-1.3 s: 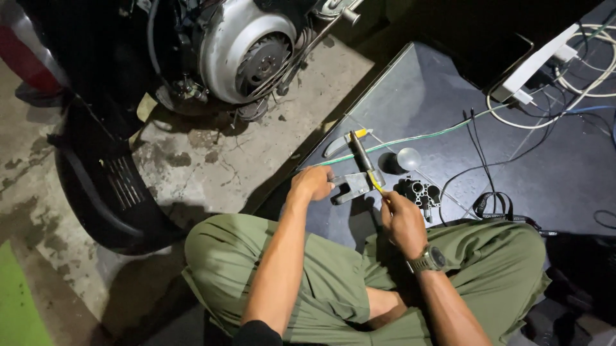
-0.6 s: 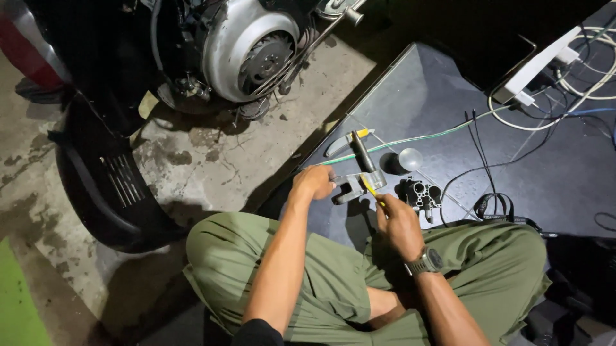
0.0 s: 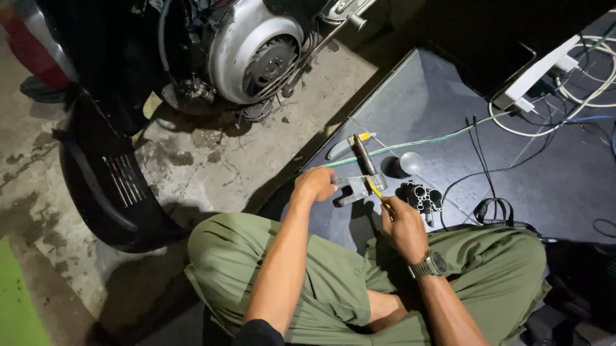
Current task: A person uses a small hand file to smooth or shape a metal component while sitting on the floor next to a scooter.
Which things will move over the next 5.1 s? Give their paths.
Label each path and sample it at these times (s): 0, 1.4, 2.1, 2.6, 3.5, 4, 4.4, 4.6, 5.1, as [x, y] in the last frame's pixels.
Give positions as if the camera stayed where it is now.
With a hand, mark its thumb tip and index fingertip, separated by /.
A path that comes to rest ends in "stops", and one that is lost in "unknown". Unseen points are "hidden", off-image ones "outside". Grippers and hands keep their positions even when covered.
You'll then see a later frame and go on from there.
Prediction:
small yellow hand tool: [378, 193] [370, 198] [377, 192] [368, 196] [366, 194] [371, 192] [371, 193] [379, 191] [371, 193]

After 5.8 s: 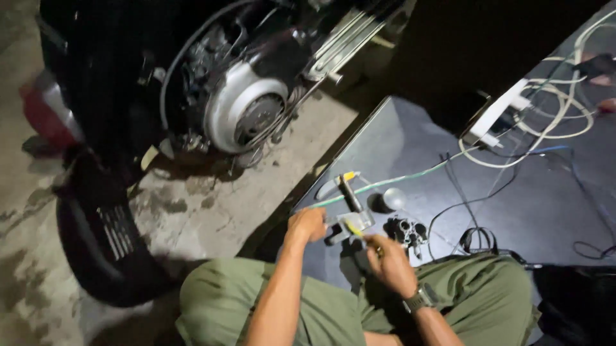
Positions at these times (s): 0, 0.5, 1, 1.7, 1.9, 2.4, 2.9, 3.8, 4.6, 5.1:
small yellow hand tool: [358, 233] [363, 227] [369, 224] [369, 224] [361, 228] [369, 226] [358, 228] [364, 225] stops
left hand: [325, 224]/[323, 221] [324, 224]/[322, 219] [326, 228]/[321, 218] [331, 226]/[320, 215] [335, 224]/[324, 216] [334, 244]/[322, 215] stops

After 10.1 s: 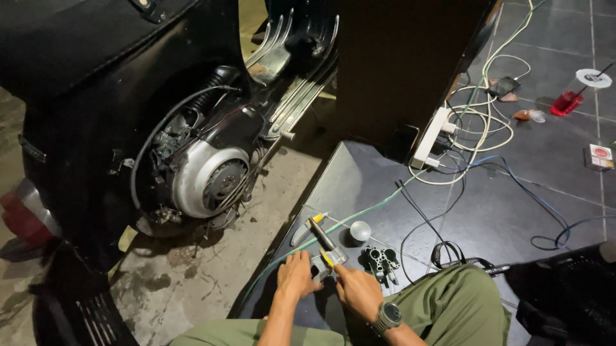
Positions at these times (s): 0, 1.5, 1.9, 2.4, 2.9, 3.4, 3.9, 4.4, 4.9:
small yellow hand tool: [330, 262] [341, 260] [339, 260] [333, 268] [339, 263] [346, 254] [334, 263] [336, 264] [345, 253]
right hand: [339, 283]/[340, 275] [349, 277]/[346, 270] [349, 275]/[344, 265] [346, 280]/[338, 271] [351, 277]/[348, 273] [355, 269]/[352, 269] [348, 276]/[345, 272] [348, 275]/[345, 271] [355, 269]/[350, 265]

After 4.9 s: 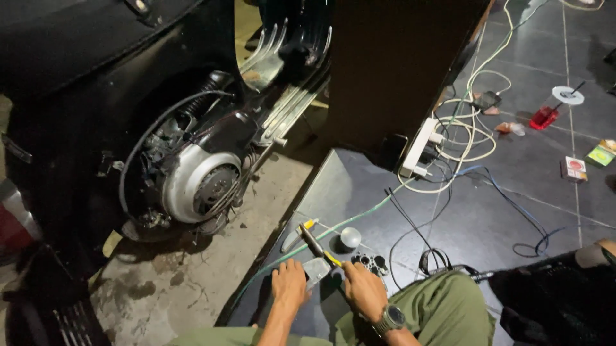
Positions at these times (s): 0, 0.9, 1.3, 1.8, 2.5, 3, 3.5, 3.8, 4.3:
small yellow hand tool: [336, 261] [326, 269] [324, 270] [333, 263] [327, 270] [336, 261] [324, 273] [329, 270] [331, 270]

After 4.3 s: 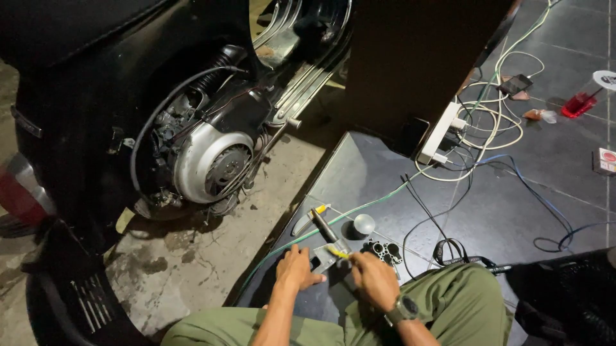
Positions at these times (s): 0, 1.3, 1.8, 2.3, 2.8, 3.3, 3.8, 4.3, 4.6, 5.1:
small yellow hand tool: [342, 255] [346, 248] [336, 259] [355, 246] [340, 256] [346, 253] [347, 250] [340, 256] [339, 258] [353, 242]
left hand: [325, 277]/[305, 254] [324, 278]/[304, 252] [319, 281]/[305, 253] [321, 279]/[303, 252] [304, 261]/[301, 255] stops
right hand: [354, 264]/[349, 264] [358, 262]/[355, 259] [350, 268]/[349, 266] [360, 258]/[357, 250] [354, 265]/[347, 260] [360, 271]/[353, 260] [361, 271]/[354, 261] [356, 275]/[350, 267] [357, 274]/[350, 266] [365, 266]/[359, 258]

